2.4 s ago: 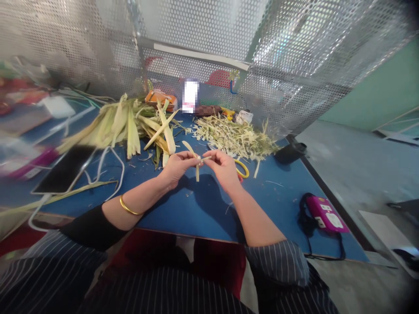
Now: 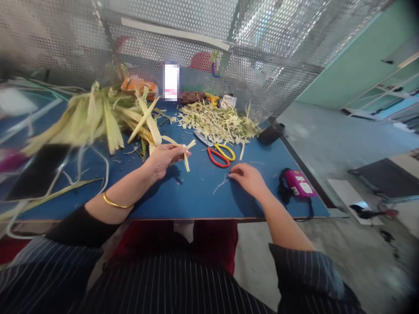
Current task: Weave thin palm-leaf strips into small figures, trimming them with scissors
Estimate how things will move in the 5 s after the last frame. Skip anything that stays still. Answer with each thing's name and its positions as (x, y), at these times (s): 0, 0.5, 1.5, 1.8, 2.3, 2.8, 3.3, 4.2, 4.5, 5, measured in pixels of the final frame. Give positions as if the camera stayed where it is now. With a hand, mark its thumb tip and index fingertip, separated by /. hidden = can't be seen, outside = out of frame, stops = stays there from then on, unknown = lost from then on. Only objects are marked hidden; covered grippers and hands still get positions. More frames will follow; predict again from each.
small woven palm-leaf figure: (185, 151) (181, 138) (164, 131) (172, 140) (166, 127) (161, 126) (170, 134) (158, 126) (159, 129) (173, 144)
thin pale tying strand: (221, 183) (202, 154) (165, 128) (171, 133) hidden hidden hidden hidden hidden (173, 131)
left hand: (189, 148)/(188, 150) (184, 134)/(187, 138) (169, 127)/(168, 130) (178, 139)/(177, 140) (170, 125)/(168, 127) (162, 124)/(164, 125) (174, 130)/(173, 131) (160, 123)/(162, 123) (163, 128)/(166, 126) (178, 143)/(177, 140)
right hand: (231, 174)/(232, 174) (206, 143)/(208, 145) (178, 129)/(179, 132) (176, 128)/(177, 131) (172, 126)/(173, 130) (169, 131)/(168, 133) (176, 123)/(176, 126) (164, 131)/(161, 134) (166, 136)/(163, 141) (178, 119)/(179, 124)

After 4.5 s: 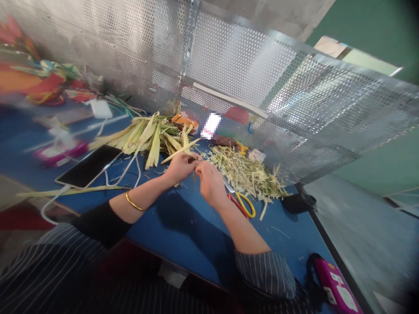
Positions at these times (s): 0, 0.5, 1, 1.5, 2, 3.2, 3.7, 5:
small woven palm-leaf figure: (196, 164) (204, 182) (205, 172) (197, 162) (195, 172) (208, 211) (200, 208) (200, 213)
thin pale tying strand: hidden (211, 174) (205, 169) (199, 165) hidden hidden (202, 199) (205, 206)
left hand: (199, 164)/(203, 163) (209, 183)/(209, 179) (211, 172)/(212, 172) (197, 161)/(199, 161) (196, 171)/(200, 174) (204, 209)/(202, 207) (199, 199)/(200, 197) (203, 207)/(206, 207)
right hand: (201, 172)/(196, 176) (215, 162)/(214, 166) (207, 169)/(207, 174) (204, 168)/(201, 172) (202, 169)/(201, 172) (211, 200)/(210, 203) (209, 203)/(207, 206) (211, 205)/(209, 208)

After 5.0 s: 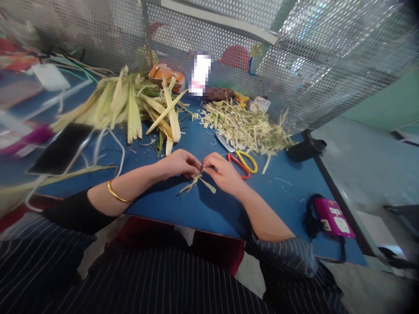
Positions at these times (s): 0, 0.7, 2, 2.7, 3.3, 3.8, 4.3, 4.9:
small woven palm-leaf figure: (196, 179) (197, 179) (197, 177) (198, 172) (200, 171) stops
thin pale tying strand: (201, 171) (201, 165) (202, 167) hidden hidden hidden hidden (204, 161)
left hand: (199, 173)/(203, 172) (204, 171)/(202, 172) (203, 171)/(201, 168) (197, 164)/(198, 167) (200, 163)/(197, 165) stops
right hand: (207, 169)/(206, 172) (206, 170)/(205, 168) (208, 168)/(205, 163) (206, 168)/(199, 162) (203, 165)/(198, 162) (206, 161)/(205, 164) (208, 161)/(204, 154) (208, 161)/(208, 164)

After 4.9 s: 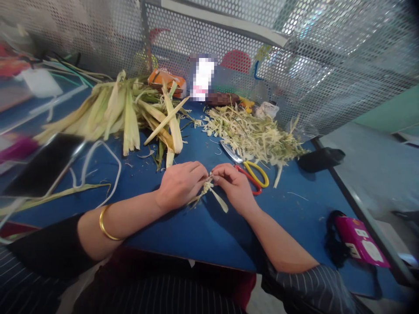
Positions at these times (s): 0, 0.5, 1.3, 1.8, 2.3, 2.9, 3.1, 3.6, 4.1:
small woven palm-leaf figure: (207, 187) (204, 181) (206, 188) (203, 190) (203, 197) (203, 199) (204, 192) stops
left hand: (206, 177)/(204, 180) (198, 172)/(195, 174) (210, 175)/(206, 177) (204, 178)/(201, 181) (209, 182)/(206, 186) (214, 188)/(208, 191) (213, 182)/(208, 186) (211, 181)/(208, 180) (209, 186)/(209, 184)
right hand: (214, 177)/(214, 180) (218, 177)/(218, 183) (216, 178)/(217, 182) (212, 181)/(214, 186) (213, 182)/(215, 186) (213, 177)/(211, 178) (217, 176)/(212, 171) (213, 182)/(215, 187) (213, 182)/(208, 178)

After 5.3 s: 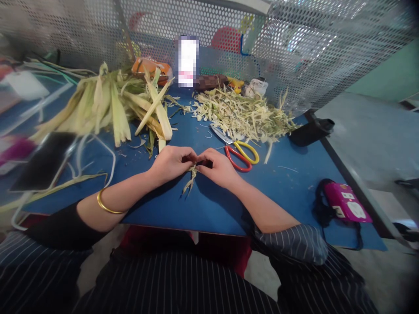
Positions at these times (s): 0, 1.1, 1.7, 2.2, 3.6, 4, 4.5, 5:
small woven palm-leaf figure: (194, 171) (195, 168) (193, 159) (197, 162) (205, 150) (205, 151) (201, 153) (198, 156)
left hand: (190, 163)/(196, 162) (196, 157)/(199, 159) (190, 150)/(191, 153) (195, 150)/(190, 154) (198, 146)/(200, 151) (204, 159)/(202, 155) (204, 153)/(200, 158) (202, 156)/(199, 161)
right hand: (199, 167)/(197, 164) (200, 162)/(198, 159) (207, 156)/(208, 158) (205, 154)/(207, 158) (215, 145)/(213, 147) (215, 146)/(214, 147) (211, 149)/(210, 151) (211, 148)/(209, 149)

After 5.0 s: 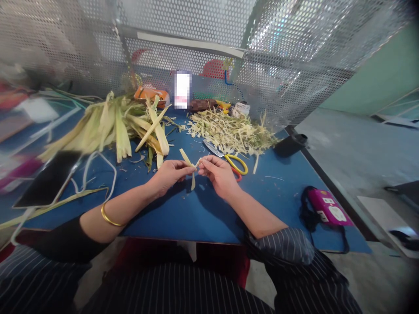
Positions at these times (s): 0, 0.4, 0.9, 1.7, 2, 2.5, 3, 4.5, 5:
small woven palm-leaf figure: (193, 168) (189, 166) (187, 167) (174, 154) (185, 146) (192, 133) (199, 136) (203, 136) (204, 138)
scissors with red and yellow handles: (228, 160) (228, 160) (228, 160) (222, 158) (235, 148) (231, 155) (225, 159) stops
left hand: (196, 169)/(194, 173) (194, 166)/(190, 173) (192, 167)/(187, 173) (179, 155)/(178, 159) (192, 145)/(185, 150) (199, 134)/(190, 138) (206, 136)/(198, 141) (205, 137)/(198, 142) (205, 140)/(199, 145)
right hand: (204, 161)/(203, 162) (203, 161)/(203, 162) (202, 162)/(201, 163) (230, 168)/(229, 150) (228, 150)/(227, 143) (226, 157)/(223, 153) (217, 160)/(216, 159) (219, 162)/(221, 151) (220, 161)/(221, 160)

